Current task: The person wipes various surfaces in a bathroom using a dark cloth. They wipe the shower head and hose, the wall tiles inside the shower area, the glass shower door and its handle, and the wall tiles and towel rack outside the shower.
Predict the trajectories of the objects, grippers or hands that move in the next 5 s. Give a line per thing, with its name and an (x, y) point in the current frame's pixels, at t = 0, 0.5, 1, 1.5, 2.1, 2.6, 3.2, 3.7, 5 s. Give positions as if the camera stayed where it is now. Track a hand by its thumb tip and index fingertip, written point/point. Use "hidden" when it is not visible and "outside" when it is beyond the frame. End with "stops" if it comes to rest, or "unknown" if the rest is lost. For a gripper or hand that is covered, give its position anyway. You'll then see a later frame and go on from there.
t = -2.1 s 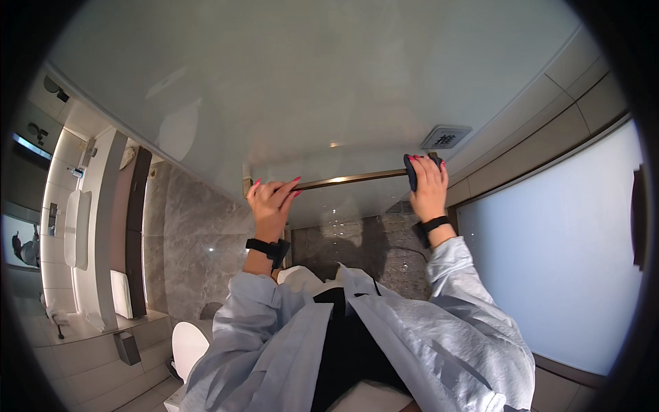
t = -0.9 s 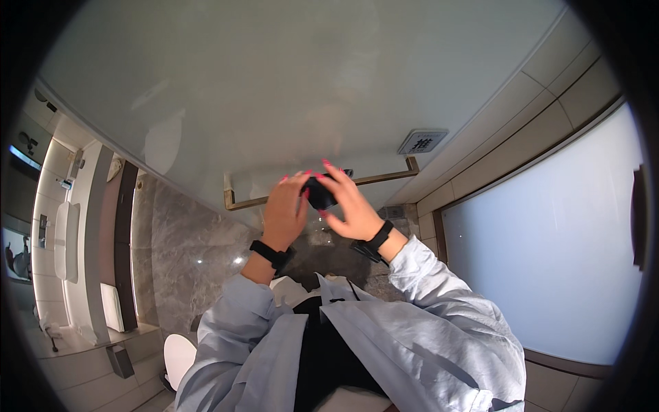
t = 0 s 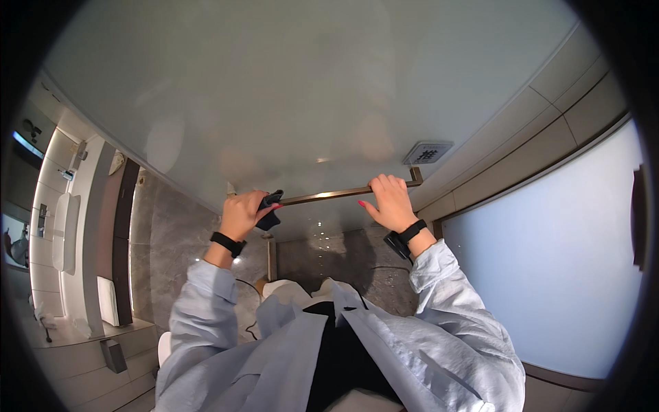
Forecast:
dark navy cleaning cloth: (268, 209) (82, 159) (119, 132) (143, 139) (187, 178) (207, 194) (200, 249) (132, 286) outside
left hand: (275, 205)/(263, 197) (65, 196)/(76, 156) (88, 124)/(90, 112) (116, 120)/(116, 120) (164, 167)/(163, 161) (181, 192)/(187, 182) (188, 244)/(182, 232) (113, 287)/(116, 278) outside
right hand: (367, 202)/(373, 188) (369, 200)/(374, 188) (373, 198)/(376, 187) (373, 196)/(377, 187) (373, 197)/(376, 188) (374, 197)/(376, 188) (222, 257)/(198, 213) (131, 284)/(135, 285) outside

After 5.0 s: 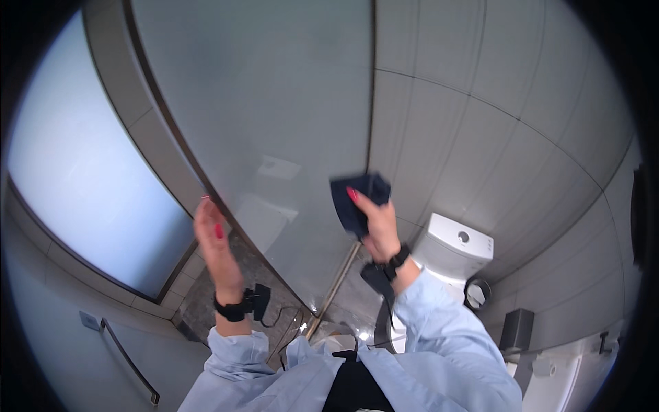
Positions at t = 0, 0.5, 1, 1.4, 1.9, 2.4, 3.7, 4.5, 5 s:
dark navy cleaning cloth: (358, 201) (206, 148) (303, 21) (365, 33) (293, 84) (307, 145) (311, 181) (268, 218) (337, 131)
left hand: (215, 228)/(201, 201) (209, 218)/(222, 193) (206, 242)/(236, 214) (188, 259)/(221, 235) (195, 231)/(233, 214) (205, 237)/(240, 225) (209, 245)/(229, 229) (203, 259)/(215, 235) (223, 267)/(210, 258)
right hand: (359, 196)/(361, 184) (186, 227)/(165, 166) (288, 53)/(294, 12) (367, 34)/(365, 19) (273, 130)/(269, 79) (314, 171)/(298, 152) (320, 196)/(309, 177) (264, 269)/(248, 229) (324, 152)/(332, 125)

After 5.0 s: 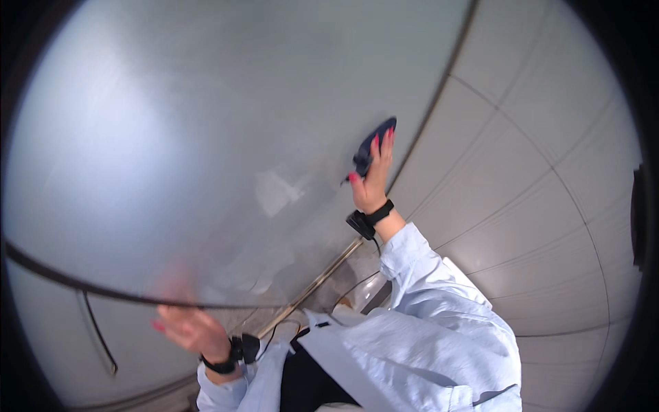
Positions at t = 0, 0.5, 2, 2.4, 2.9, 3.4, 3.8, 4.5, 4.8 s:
dark navy cleaning cloth: (372, 147) (411, 137) (554, 36) (493, 4) (489, 44) (554, 40) hidden (492, 48) (601, 115)
left hand: (180, 311)/(170, 289) (336, 261)/(340, 237) (415, 196)/(426, 181) (411, 182)/(420, 168) (410, 172)/(417, 158) (468, 113)/(466, 90) (479, 103)/(458, 61) (469, 98)/(457, 65) (473, 92)/(457, 57)
right hand: (345, 171)/(368, 138) (415, 133)/(419, 125) (551, 42)/(558, 30) (458, 5)/outside (459, 54)/(471, 24) (529, 46)/(536, 18) unknown

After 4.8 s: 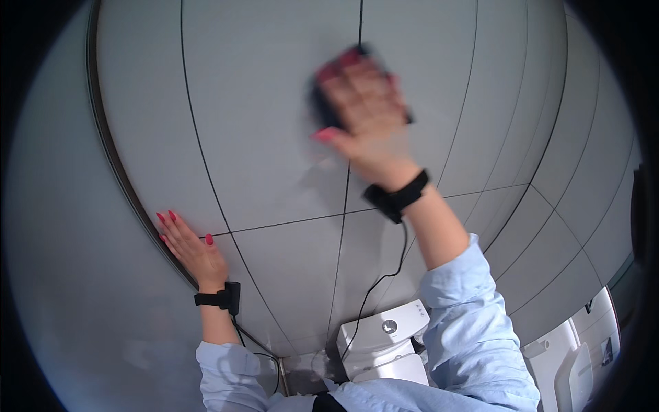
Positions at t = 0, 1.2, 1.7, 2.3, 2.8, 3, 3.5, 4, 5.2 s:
dark navy cleaning cloth: (357, 91) (336, 209) (324, 192) (404, 112) (316, 71) (274, 143) (484, 143) (329, 186) (450, 214)
left hand: (211, 234)/(172, 212) (209, 232)/(175, 212) (210, 236)/(180, 210) (207, 237)/(180, 214) (274, 231)/(244, 208) (300, 233)/(267, 209) (315, 230)/(273, 205) (312, 236)/(269, 207) (307, 242)/(253, 204)
right hand: (322, 133)/(328, 77) (324, 237)/(311, 212) (302, 198)/(338, 168) (374, 112)/(410, 75) (261, 96)/(276, 39) (254, 193)/(228, 155) (487, 132)/(504, 132) (304, 223)/(290, 186) (448, 213)/(467, 198)

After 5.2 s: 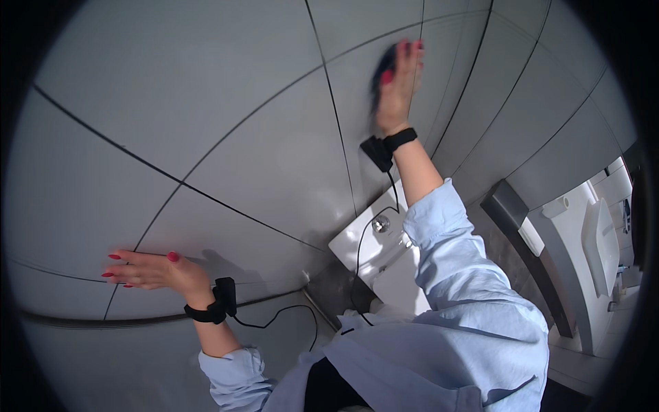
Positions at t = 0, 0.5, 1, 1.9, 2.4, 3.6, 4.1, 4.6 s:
dark navy cleaning cloth: (386, 74) (255, 237) (422, 88) outside outside (272, 160) (421, 88) (322, 199)
right hand: (382, 74)/(402, 43) (244, 255)/(233, 239) (412, 87)/(433, 66) (362, 10)/outside outside (270, 224)/(237, 199) (413, 84)/(436, 69) (319, 230)/(303, 230)

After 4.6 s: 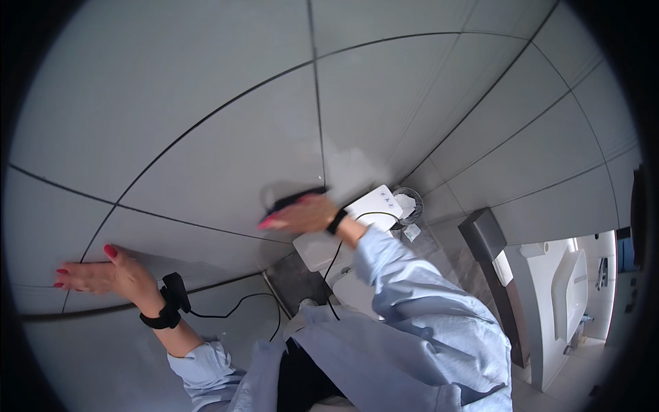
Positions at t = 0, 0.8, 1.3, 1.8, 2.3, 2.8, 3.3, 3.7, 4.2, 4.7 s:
dark navy cleaning cloth: (295, 200) (247, 92) (105, 208) hidden (187, 256) (335, 173) (208, 252) (393, 142) (268, 219) (390, 157)
right hand: (286, 233)/(269, 230) (226, 98)/(291, 10) (123, 232)/(83, 236) unknown

